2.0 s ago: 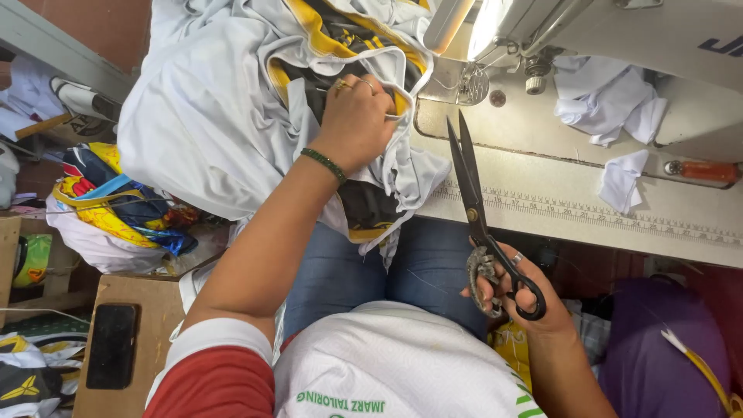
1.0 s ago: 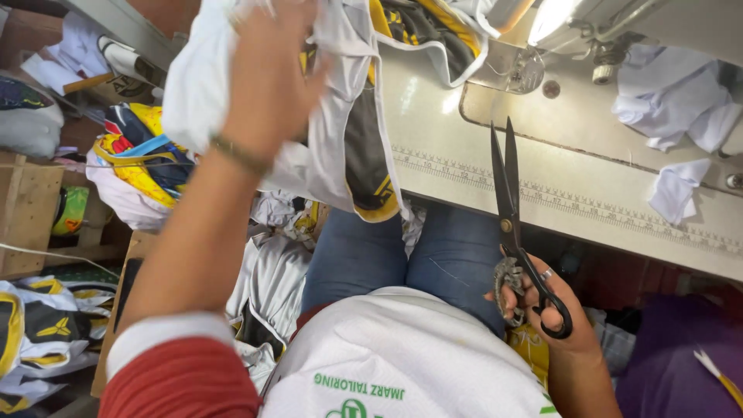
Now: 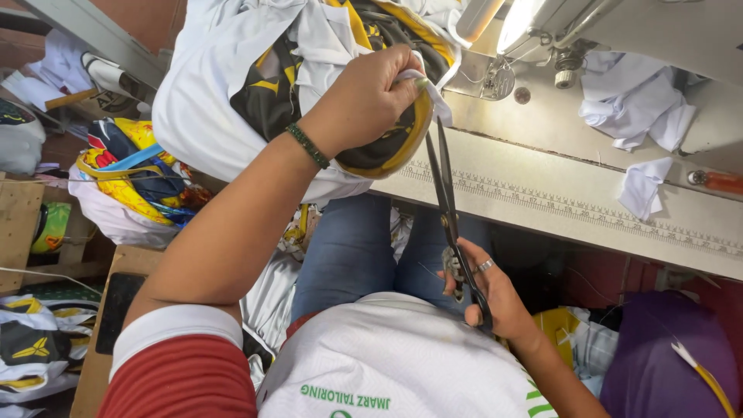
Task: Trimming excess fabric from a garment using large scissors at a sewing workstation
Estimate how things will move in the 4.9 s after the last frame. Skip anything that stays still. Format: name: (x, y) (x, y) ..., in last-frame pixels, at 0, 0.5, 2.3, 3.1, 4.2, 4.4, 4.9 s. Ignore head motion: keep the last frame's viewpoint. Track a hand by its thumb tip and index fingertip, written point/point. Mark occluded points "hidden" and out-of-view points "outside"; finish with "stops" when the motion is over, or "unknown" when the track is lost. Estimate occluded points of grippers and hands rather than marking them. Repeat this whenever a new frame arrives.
large black tailor scissors: (448, 221) (452, 198) (664, 215) (614, 216) (473, 222) (462, 212) (468, 187)
white jersey with black and yellow trim: (331, 81) (324, 96) (341, 88) (351, 77) (340, 110) (336, 112) (347, 74)
left hand: (416, 80)/(416, 90) (426, 116)/(429, 122) (356, 31)/outside outside outside/(405, 8) (438, 32)/(428, 53) (448, 83)/(422, 106)
right hand: (471, 317)/(456, 238) (451, 287)/(460, 218) (590, 276)/(672, 235) (542, 284)/(611, 223) (469, 338)/(475, 230) (459, 325)/(465, 226) (455, 300)/(473, 202)

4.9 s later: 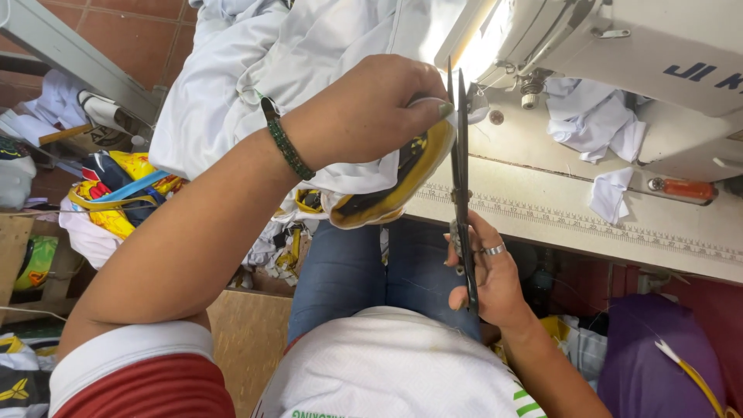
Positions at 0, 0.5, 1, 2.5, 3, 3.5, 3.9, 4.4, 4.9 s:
large black tailor scissors: (460, 197) (564, 158) (460, 235) (453, 261) (443, 252) (444, 255) (433, 242) stops
white jersey with black and yellow trim: (348, 99) (337, 112) (337, 142) (333, 152) (328, 149) (325, 146) stops
left hand: (438, 104)/(416, 125) (476, 180)/(477, 176) (230, 129)/(236, 113) (368, 231)/(364, 210) (374, 240)/(346, 195) (336, 217)/(328, 202) (353, 218)/(349, 199) (367, 225)/(340, 184) (345, 206)/(332, 192)
right hand: (456, 304)/(466, 212) (470, 225)/(524, 179) (443, 237)/(464, 209) (451, 319)/(474, 263) (442, 308)/(462, 254) (447, 309)/(464, 258) (433, 292)/(454, 237) stops

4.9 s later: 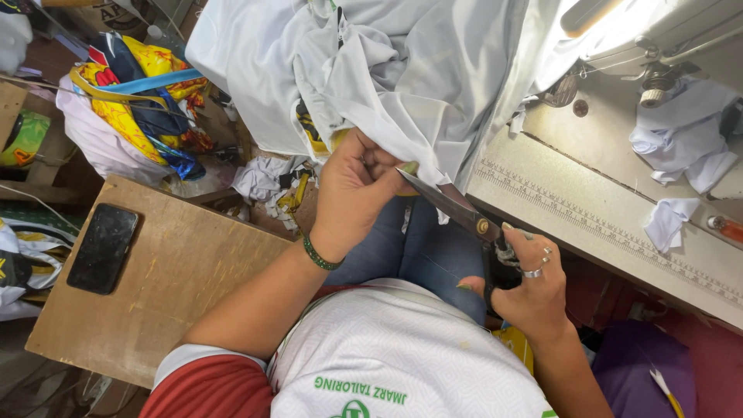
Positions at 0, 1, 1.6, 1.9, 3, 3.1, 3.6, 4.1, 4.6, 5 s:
large black tailor scissors: (482, 228) (490, 240) (498, 248) (501, 248) (494, 228) (500, 229) (507, 240) (505, 239) (503, 236) (499, 230)
white jersey with black and yellow trim: (412, 87) (417, 88) (423, 89) (426, 88) (423, 87) (426, 86) (427, 94) stops
left hand: (412, 166)/(398, 147) (414, 184)/(396, 158) (424, 193)/(407, 151) (430, 198)/(412, 147) (464, 229)/(433, 139) (461, 228)/(438, 145) (443, 182)/(441, 130) (453, 192)/(440, 117) (460, 201)/(448, 120) (468, 216)/(444, 133)
right hand: (464, 274)/(509, 227) (467, 292)/(522, 242) (471, 301)/(530, 249) (476, 300)/(527, 255) (468, 288)/(519, 237) (473, 289)/(524, 239) (475, 297)/(534, 248) (471, 300)/(530, 244) (472, 296)/(525, 247) (470, 290)/(522, 241)

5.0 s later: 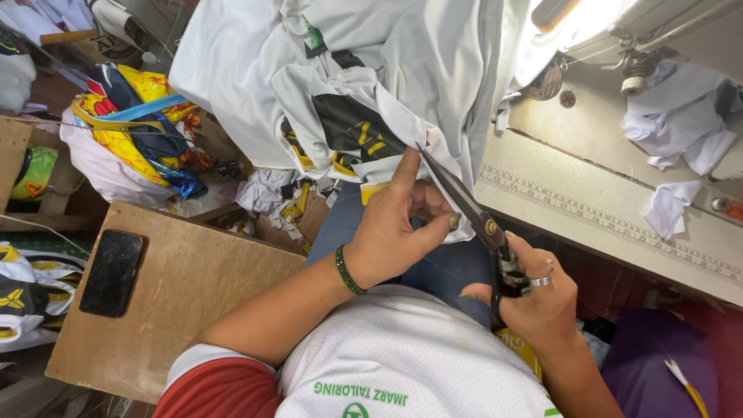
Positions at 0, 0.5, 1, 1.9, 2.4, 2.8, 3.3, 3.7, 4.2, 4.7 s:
large black tailor scissors: (490, 229) (488, 228) (493, 254) (484, 274) (442, 241) (450, 251) (562, 199) (578, 192) (529, 281) (512, 269)
white jersey with black and yellow trim: (404, 99) (402, 100) (399, 103) (392, 113) (389, 112) (388, 112) (414, 116) (420, 124) (436, 118) (444, 116)
left hand: (452, 218)/(420, 138) (444, 229)/(436, 153) (413, 195)/(413, 177) (376, 191)/(376, 197) (372, 202)/(367, 211) (359, 233)/(356, 219) (361, 128)/(330, 143) (410, 209)/(404, 216) (431, 182)/(421, 144) (423, 190)/(407, 143)
right hand: (466, 291)/(513, 238) (469, 296)/(510, 245) (514, 343)/(501, 268) (536, 347)/(489, 283) (492, 313)/(451, 247) (495, 322)/(470, 265) (555, 250)/(571, 213) (563, 250)/(596, 213) (499, 343)/(546, 287) (489, 338)/(533, 274)

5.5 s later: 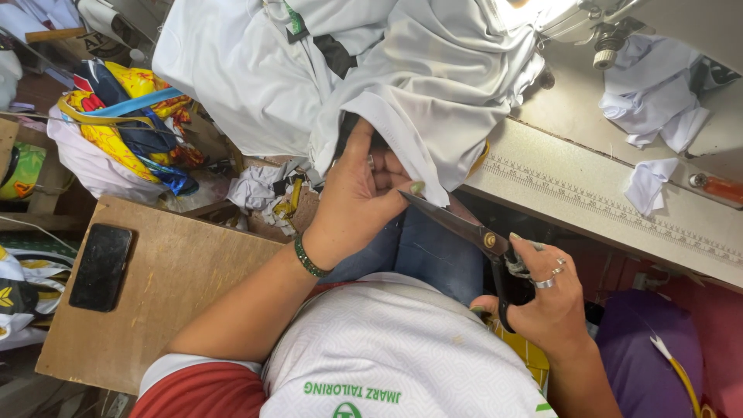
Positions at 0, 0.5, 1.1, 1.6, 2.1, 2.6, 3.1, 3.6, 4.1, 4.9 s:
large black tailor scissors: (490, 240) (500, 249) (498, 247) (497, 243) (492, 233) (494, 238) (490, 232) (483, 224) (483, 228) (468, 211)
left hand: (417, 189)/(383, 107) (426, 201)/(409, 124) (429, 201)/(416, 140) (433, 208)/(421, 135) (449, 216)/(437, 151) (409, 174)/(402, 143) (421, 180)/(404, 133) (433, 199)/(414, 155) (393, 166)/(391, 151) (404, 178)/(383, 131)
right hand: (471, 306)/(517, 241) (479, 318)/(528, 251) (479, 317)/(525, 248) (474, 309)/(526, 246) (469, 299)/(520, 235) (472, 300)/(517, 242) (466, 294)/(513, 233) (464, 284)/(504, 230) (468, 286)/(505, 235) (456, 266)/(492, 212)

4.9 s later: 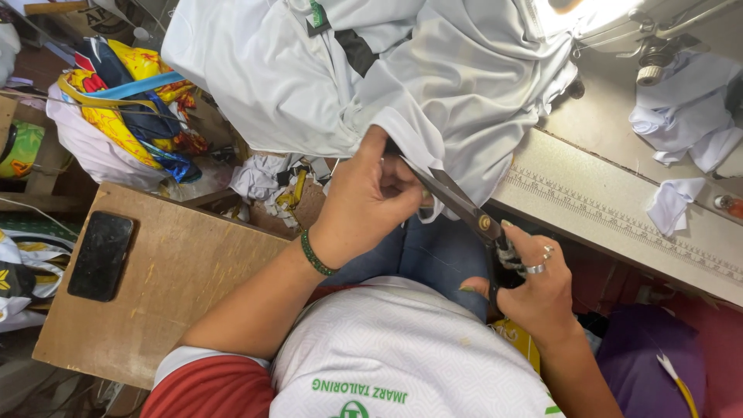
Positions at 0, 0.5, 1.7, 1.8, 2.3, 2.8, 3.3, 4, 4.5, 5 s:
large black tailor scissors: (484, 223) (489, 226) (494, 213) (494, 216) (495, 212) (495, 215) (495, 223) (492, 211) (488, 202) (490, 205)
left hand: (424, 190)/(404, 138) (388, 137)/(383, 134) (425, 147)/(419, 124) (425, 146)/(418, 124) (427, 154)/(423, 133) (434, 167)/(422, 126) (405, 134)/(405, 123) (403, 125)/(399, 116) (425, 141)/(422, 132) (431, 151)/(428, 141)
right hand: (467, 278)/(510, 226) (466, 287)/(506, 237) (464, 270)/(520, 218) (464, 269)/(520, 218) (465, 269)/(522, 212) (470, 270)/(521, 221) (476, 271)/(520, 228) (464, 260)/(520, 215) (454, 252)/(514, 202) (460, 263)/(512, 211)

